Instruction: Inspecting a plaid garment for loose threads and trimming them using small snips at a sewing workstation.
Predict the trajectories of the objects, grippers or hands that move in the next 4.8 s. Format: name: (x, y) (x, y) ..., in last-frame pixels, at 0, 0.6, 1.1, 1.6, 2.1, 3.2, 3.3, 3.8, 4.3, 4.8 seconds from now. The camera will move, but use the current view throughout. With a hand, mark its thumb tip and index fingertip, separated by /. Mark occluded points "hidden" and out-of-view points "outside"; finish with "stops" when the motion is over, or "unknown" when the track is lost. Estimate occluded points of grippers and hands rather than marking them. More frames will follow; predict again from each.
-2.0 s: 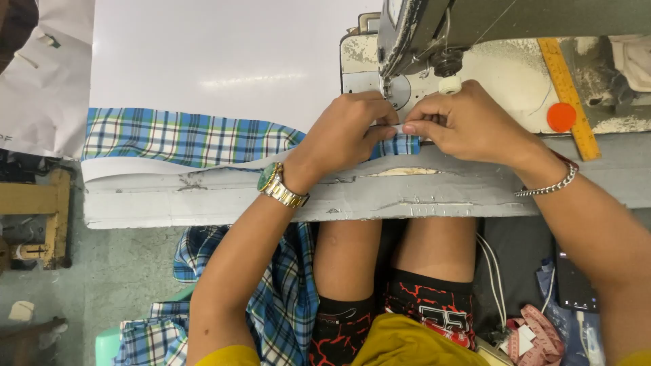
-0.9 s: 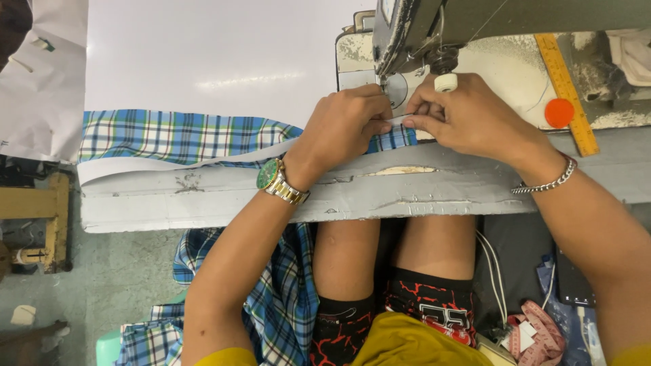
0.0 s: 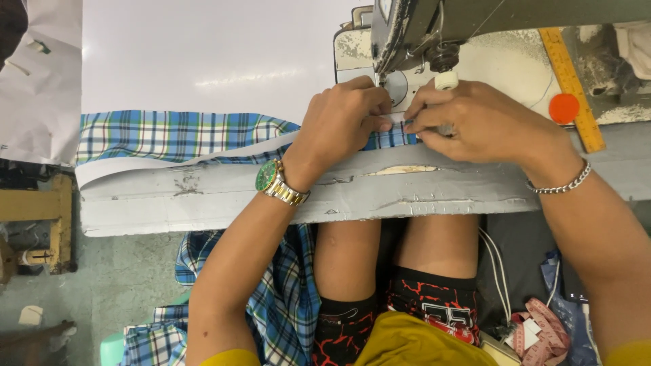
blue plaid fabric strip with white band: (236, 138) (237, 137) (230, 128) (225, 115) (225, 115) (227, 114) (228, 114) (228, 110) (229, 114) (238, 116)
left hand: (387, 122)/(379, 117) (385, 121)/(380, 122) (378, 110)/(367, 116) (367, 95)/(359, 101) (364, 98)/(361, 100) (365, 103)/(368, 106) (364, 101)/(366, 108) (364, 99)/(367, 115) (379, 114)/(374, 110) (385, 116)/(382, 111)
right hand: (421, 133)/(410, 135) (419, 131)/(415, 133) (414, 144)/(401, 119) (410, 144)/(391, 106) (410, 142)/(392, 111) (389, 103)/(399, 106) (389, 103)/(398, 100) (392, 100)/(391, 89) (391, 98)/(398, 106) (463, 129)/(472, 112)

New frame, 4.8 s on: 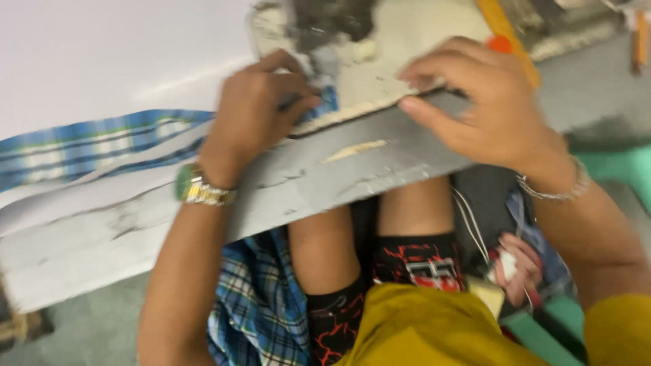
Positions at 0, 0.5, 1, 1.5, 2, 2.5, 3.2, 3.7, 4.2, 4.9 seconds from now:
left hand: (319, 99)/(315, 94) (318, 89)/(312, 86) (316, 91)/(309, 90) (316, 94)/(311, 88) (317, 93)/(299, 80) (314, 99)/(305, 82) (312, 87)/(306, 91) (313, 85)/(313, 85) (311, 90)/(311, 95) (324, 99)/(311, 89)
right hand: (400, 98)/(405, 77) (536, 194)/(572, 169) (516, 184)/(556, 170) (515, 183)/(553, 168) (486, 235)/(460, 197) (329, 101)/(324, 81) (324, 77)/(331, 81) (321, 80)/(331, 84) (331, 109)/(330, 74) (340, 108)/(329, 67)

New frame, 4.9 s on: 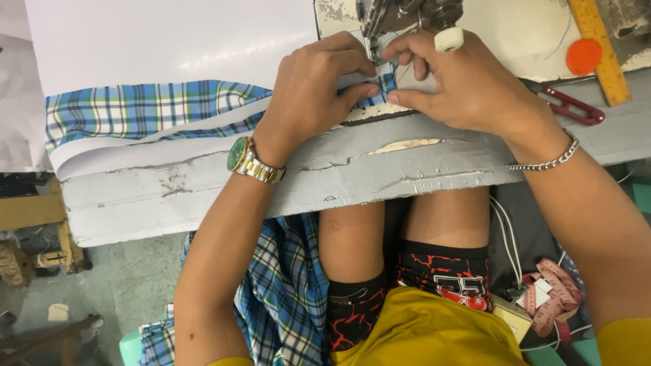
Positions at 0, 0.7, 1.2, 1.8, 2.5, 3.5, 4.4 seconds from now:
blue plaid fabric strip with white band: (214, 109) (212, 109) (210, 110) (210, 109) (210, 110) (204, 112) (202, 102)
left hand: (379, 89)/(369, 77) (376, 91)/(373, 67) (373, 88)/(365, 66) (373, 69)/(371, 73) (362, 75)/(360, 84) (360, 80)/(360, 72) (352, 56)/(354, 68)
right hand: (394, 101)/(390, 57) (393, 102)/(390, 59) (383, 80)/(393, 72) (386, 89)/(383, 65) (392, 91)/(394, 72) (385, 109)/(375, 89) (372, 121)/(379, 77)

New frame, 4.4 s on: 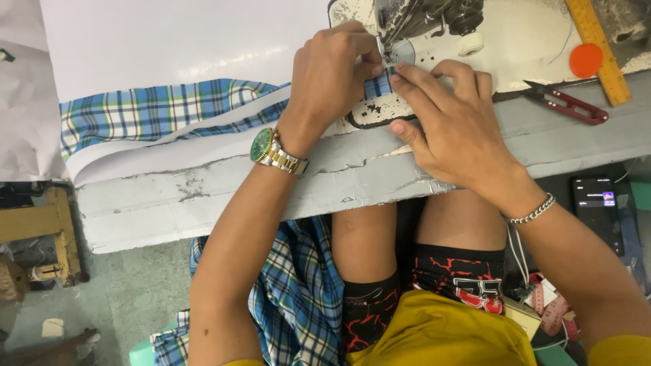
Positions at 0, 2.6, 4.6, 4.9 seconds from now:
left hand: (368, 62)/(370, 73) (389, 67)/(374, 75) (385, 62)/(371, 70) (385, 61)/(371, 71)

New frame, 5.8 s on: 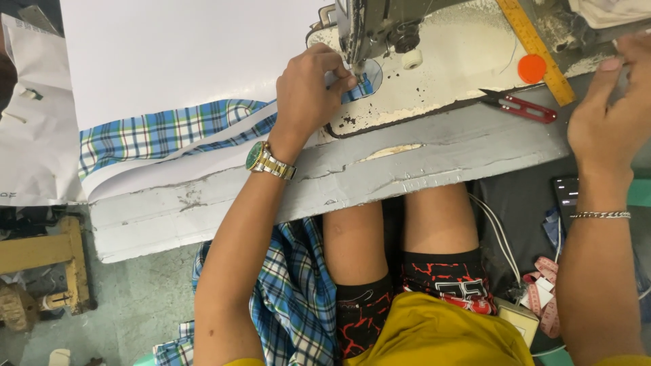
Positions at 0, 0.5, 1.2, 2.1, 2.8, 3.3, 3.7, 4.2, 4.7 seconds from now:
right hand: (617, 58)/(617, 39) (624, 58)/(616, 41) (602, 60)/(645, 18) (613, 57)/(647, 15) (615, 58)/(644, 18) (613, 59)/(643, 19) (617, 59)/(628, 36) (623, 59)/(614, 45) (625, 59)/(619, 43)

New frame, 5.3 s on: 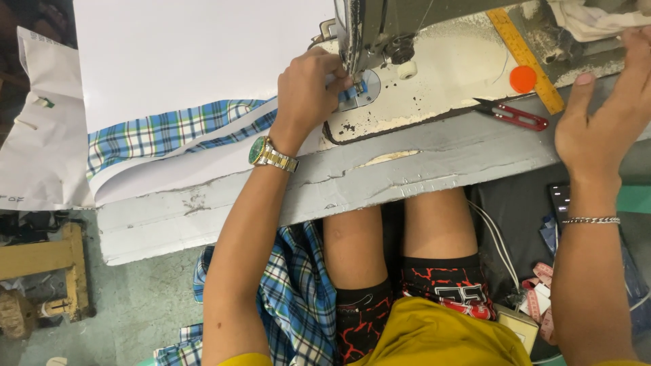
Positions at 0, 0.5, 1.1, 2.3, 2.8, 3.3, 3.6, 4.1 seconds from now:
blue plaid fabric strip with white band: (224, 125) (220, 121) (199, 91) (193, 64) (158, 84) (117, 194) (95, 330) outside
red thread snips: (513, 115) (512, 115) hidden outside (454, 82) (471, 276) outside (628, 174)
left hand: (348, 77)/(339, 86) (341, 70)/(333, 68) (307, 3)/(295, 15) outside outside/(241, 1) (197, 115)/(207, 120) (224, 278)/(230, 276) outside
right hand: (591, 68)/(626, 28) (513, 124)/(527, 104) (442, 70)/(455, 76) outside (431, 107)/(455, 102) unknown

